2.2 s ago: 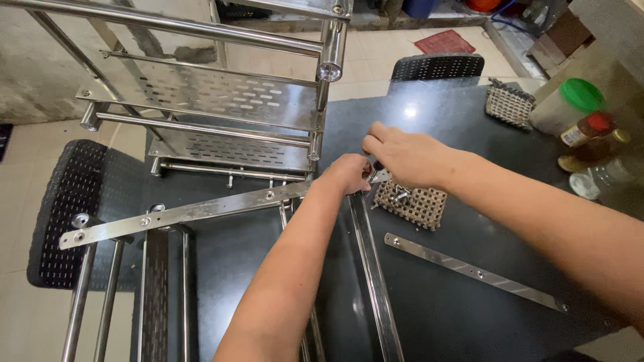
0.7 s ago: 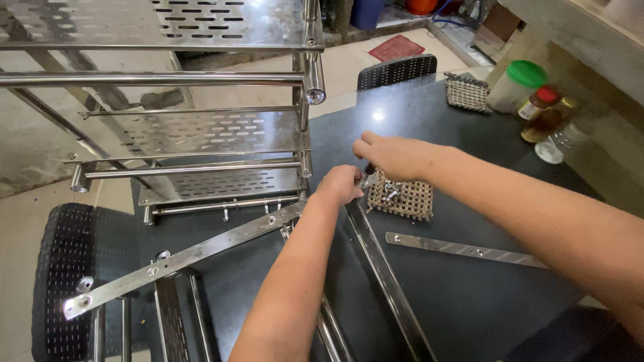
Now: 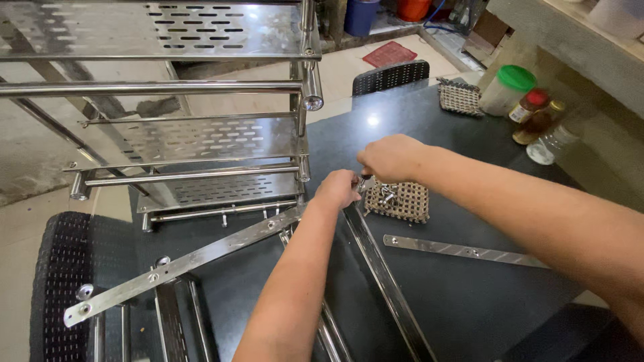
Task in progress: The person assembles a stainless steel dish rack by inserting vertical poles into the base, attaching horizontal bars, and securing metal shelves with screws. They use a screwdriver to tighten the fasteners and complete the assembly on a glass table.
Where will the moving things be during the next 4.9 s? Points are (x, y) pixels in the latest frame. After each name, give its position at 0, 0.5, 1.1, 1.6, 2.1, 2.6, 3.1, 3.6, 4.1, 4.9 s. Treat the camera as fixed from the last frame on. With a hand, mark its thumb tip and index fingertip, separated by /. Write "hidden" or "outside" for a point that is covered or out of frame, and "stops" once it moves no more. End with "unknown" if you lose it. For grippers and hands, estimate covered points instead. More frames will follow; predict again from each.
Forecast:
black-handled screwdriver: (365, 176) (408, 132) (474, 254) (468, 247) (478, 211) (423, 237) (413, 255) (560, 183) (558, 198) (510, 328)
flat steel bar with holes: (473, 252) (473, 252) (473, 252) (486, 257) (454, 220) (410, 211) (335, 197) (400, 150) (423, 127) outside
flat steel bar with holes: (228, 245) (236, 249) (239, 233) stops
partly assembled steel rack frame: (247, 312) (260, 313) (261, 325) stops
left hand: (358, 199)/(357, 181) (363, 193)/(360, 174) (368, 182)/(367, 184) (364, 183)/(364, 180) (375, 155)/(373, 152) (362, 224)/(365, 215) (337, 204)/(343, 192) (385, 85)/(395, 71) (481, 18)/(478, 42) outside
right hand: (366, 173)/(371, 166) (419, 145)/(413, 143) (484, 253)/(471, 233) (476, 251)/(474, 245) (478, 222)/(478, 218) (440, 239)/(431, 224) (429, 256)/(411, 233) (525, 198)/(516, 182) (523, 207)/(513, 192) (489, 344)/(471, 322)

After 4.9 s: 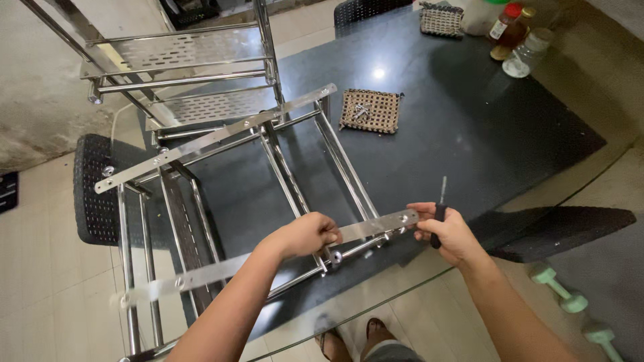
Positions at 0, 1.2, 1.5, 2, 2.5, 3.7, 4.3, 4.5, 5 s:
black-handled screwdriver: (440, 209) (426, 209) (413, 219) (420, 204) (407, 205) (419, 196) (426, 214) (425, 215) (420, 218)
flat steel bar with holes: (272, 255) (279, 275) (276, 273) (269, 274) (266, 276) stops
left hand: (336, 237)/(339, 242) (386, 221)/(388, 217) (384, 219)/(386, 219) (393, 239)/(388, 217) (392, 239)/(391, 221) (385, 242)/(399, 220) stops
right hand: (421, 223)/(410, 209) (411, 225)/(408, 211) (399, 228)/(398, 219) (410, 221)/(412, 222) (405, 224)/(413, 224) (429, 212)/(418, 196) (449, 216)/(430, 204) stops

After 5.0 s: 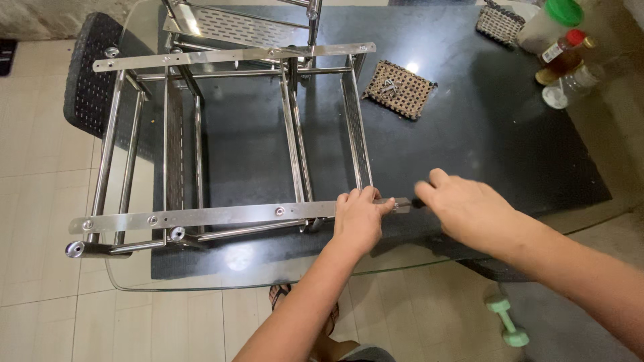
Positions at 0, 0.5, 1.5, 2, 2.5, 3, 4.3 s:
black-handled screwdriver: (416, 203) (412, 202) (399, 199) (390, 203) stops
left hand: (372, 217)/(394, 202) (381, 212)/(391, 201) (377, 214)/(387, 202) (373, 217)/(384, 206) stops
right hand: (444, 210)/(428, 196) (433, 211)/(426, 197) (409, 204)/(401, 186) (395, 204)/(392, 186) (399, 206)/(395, 189) (398, 203)/(395, 185) (397, 209)/(393, 189)

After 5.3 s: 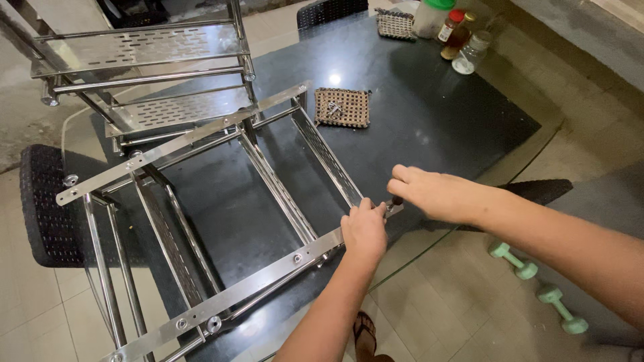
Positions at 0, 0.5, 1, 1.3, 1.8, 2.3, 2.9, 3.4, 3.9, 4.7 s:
black-handled screwdriver: (396, 200) (396, 198) (398, 202) (401, 155) (376, 121) (325, 121) (331, 115) (344, 80) (280, 118) (296, 136)
flat steel bar with holes: (262, 279) (264, 278) (264, 278) (262, 283) (368, 244) hidden hidden hidden hidden hidden
flat steel bar with holes: (191, 138) (191, 138) (191, 138) (191, 138) (191, 138) (191, 138) (191, 138) (191, 138) (203, 150) (211, 155)
partly assembled steel rack frame: (220, 220) (220, 220) (220, 220) (220, 220) (220, 220) (220, 220) (220, 220) (220, 220) (220, 220) (233, 213)
brown woven square mat: (342, 108) (342, 108) (342, 108) (342, 108) (342, 108) (343, 124) (341, 126) (340, 108) (340, 114) (340, 114)
left hand: (382, 220)/(384, 207) (382, 219)/(386, 206) (383, 221)/(385, 210) (382, 227)/(383, 211) (332, 141)/(331, 136) (316, 122)/(317, 121) (319, 124)/(320, 124) (332, 110)/(332, 110) (232, 162)/(240, 160) (265, 147)/(242, 128)
right hand: (411, 203)/(399, 195) (403, 199)/(403, 191) (398, 198)/(409, 193) (416, 153)/(414, 147) (361, 134)/(365, 136) (332, 123)/(322, 119) (330, 118)/(330, 114) (335, 90)/(333, 90) (274, 128)/(275, 130) (285, 133)/(287, 132)

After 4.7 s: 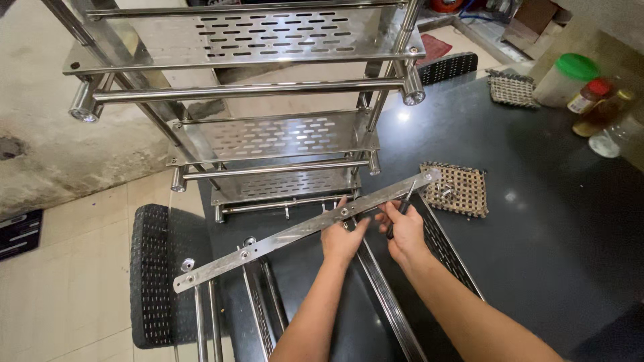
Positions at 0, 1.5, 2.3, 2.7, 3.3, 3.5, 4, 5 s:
black-handled screwdriver: (401, 208) (361, 234) (355, 239) (385, 234) (363, 226) (359, 220) (358, 217) (359, 230)
left hand: (368, 220)/(344, 194) (317, 227)/(310, 228) (321, 233)/(318, 229) (317, 247)/(303, 236) (314, 226)/(306, 217) (319, 238)/(313, 235) (309, 231)/(309, 232) (314, 229)/(310, 231)
right hand: (389, 204)/(391, 202) (348, 239)/(353, 239) (347, 246)/(352, 245) (371, 237)/(372, 236) (352, 232)/(354, 231) (348, 231)/(350, 228) (346, 229)/(348, 226) (348, 236)/(348, 236)

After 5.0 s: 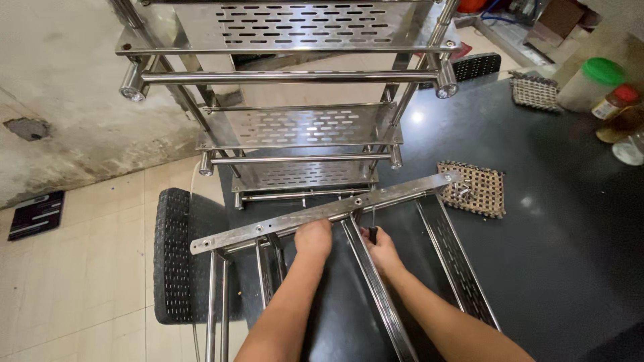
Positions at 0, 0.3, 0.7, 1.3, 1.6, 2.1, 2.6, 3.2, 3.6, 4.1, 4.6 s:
black-handled screwdriver: (373, 230) (391, 226) outside outside outside outside outside outside outside outside outside
partly assembled steel rack frame: (337, 287) (340, 300) (351, 302) (337, 289) (343, 297) (345, 298) (353, 317) (363, 325) (359, 323) (353, 320) (358, 325)
left hand: (329, 226)/(325, 228) (334, 220)/(323, 215) outside/(383, 347) outside outside outside outside outside outside outside outside
right hand: (362, 236)/(362, 235) (379, 237)/(382, 237) outside outside outside outside outside outside outside outside outside

